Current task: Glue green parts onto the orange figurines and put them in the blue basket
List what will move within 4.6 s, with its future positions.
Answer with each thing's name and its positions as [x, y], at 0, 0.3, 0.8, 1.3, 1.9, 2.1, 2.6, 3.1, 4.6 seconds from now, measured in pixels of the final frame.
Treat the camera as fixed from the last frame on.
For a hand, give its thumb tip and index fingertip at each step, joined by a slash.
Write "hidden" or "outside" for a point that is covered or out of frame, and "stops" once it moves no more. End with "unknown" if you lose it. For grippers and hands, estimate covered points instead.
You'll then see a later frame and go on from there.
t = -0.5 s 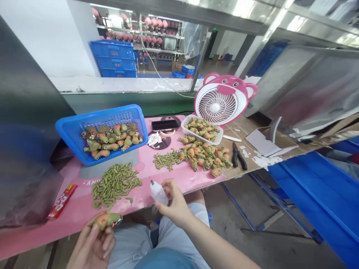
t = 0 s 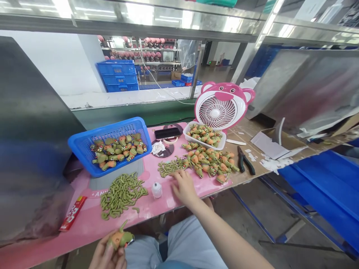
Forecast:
orange and green figurine: [124, 236] [130, 238] [141, 243] [147, 248] [150, 254] [151, 254] [154, 257] [154, 259] hidden
right hand: [174, 184]/[168, 176] [167, 173]/[166, 173] [171, 171]/[169, 172] [157, 233]/[150, 237] [155, 235]/[150, 243] [158, 236]/[151, 244] [156, 236]/[155, 244] [157, 234]/[157, 245] [194, 173]/[192, 167]

